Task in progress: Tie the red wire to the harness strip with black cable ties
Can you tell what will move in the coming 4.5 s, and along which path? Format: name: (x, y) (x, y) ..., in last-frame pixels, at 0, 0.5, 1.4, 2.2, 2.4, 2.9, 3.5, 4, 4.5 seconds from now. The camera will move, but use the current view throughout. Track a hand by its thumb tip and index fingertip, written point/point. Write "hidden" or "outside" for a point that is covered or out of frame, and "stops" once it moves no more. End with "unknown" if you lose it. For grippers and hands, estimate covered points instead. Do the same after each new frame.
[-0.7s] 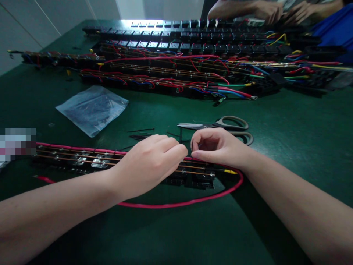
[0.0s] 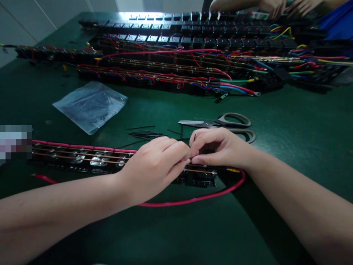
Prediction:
black cable tie: (190, 155) (194, 143) (200, 139) stops
left hand: (187, 157)/(184, 161) (183, 157)/(185, 162) (183, 165)/(199, 160) (182, 164)/(201, 155) (182, 165)/(200, 156) (181, 165)/(201, 155) (182, 165)/(201, 156) stops
right hand: (192, 163)/(192, 160) (197, 150)/(199, 147) (199, 134)/(202, 131) (198, 134)/(201, 128) stops

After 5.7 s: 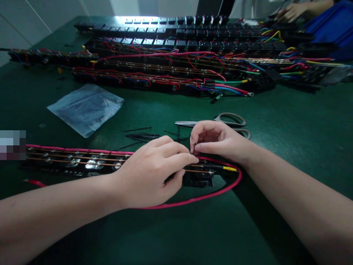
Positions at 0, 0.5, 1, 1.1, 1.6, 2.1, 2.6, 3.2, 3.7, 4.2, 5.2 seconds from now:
black cable tie: (194, 149) (191, 153) (190, 157) (191, 157) (190, 156) (192, 166) (190, 155) (192, 158) stops
left hand: (183, 167)/(197, 163) (181, 172)/(181, 170) (187, 173)/(181, 167) (186, 172)/(181, 167) (185, 169)/(181, 164) (193, 180)/(182, 166) (188, 169)/(181, 167) (193, 165)/(190, 171) (191, 163)/(188, 170) (191, 163)/(188, 170) (190, 160)/(187, 168)
right hand: (193, 150)/(196, 143) (191, 154)/(191, 150) (192, 159)/(191, 153) (191, 159)/(191, 154) (191, 160)/(193, 155) (191, 160)/(191, 155) (197, 161)/(194, 155) (195, 159)/(192, 154) (197, 160)/(193, 155) (196, 161)/(192, 156) (195, 164)/(192, 156)

